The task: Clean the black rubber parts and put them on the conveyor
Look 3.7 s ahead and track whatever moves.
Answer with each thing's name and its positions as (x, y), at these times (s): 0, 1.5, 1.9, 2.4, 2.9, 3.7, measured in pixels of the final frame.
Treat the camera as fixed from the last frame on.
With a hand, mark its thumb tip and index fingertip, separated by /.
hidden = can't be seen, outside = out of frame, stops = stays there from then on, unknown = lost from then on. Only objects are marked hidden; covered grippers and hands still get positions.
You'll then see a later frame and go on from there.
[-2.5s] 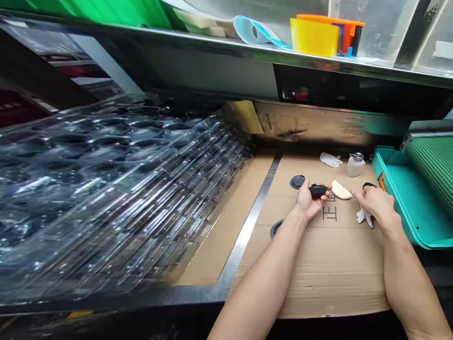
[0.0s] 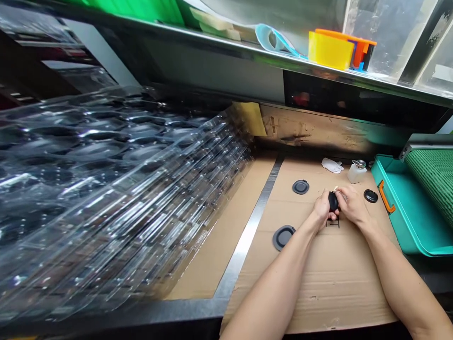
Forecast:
round black rubber part: (333, 201) (337, 208) (336, 210) (338, 212) (329, 200) (335, 207)
left hand: (328, 188)/(338, 198) (332, 194)/(342, 210) (333, 194)/(341, 211) (335, 195)/(341, 214) (325, 193)/(338, 196) (331, 192)/(342, 202)
right hand: (338, 194)/(333, 193) (339, 200)/(338, 203) (338, 199)/(338, 202) (340, 200)/(339, 203) (347, 196)/(346, 198) (339, 199)/(337, 199)

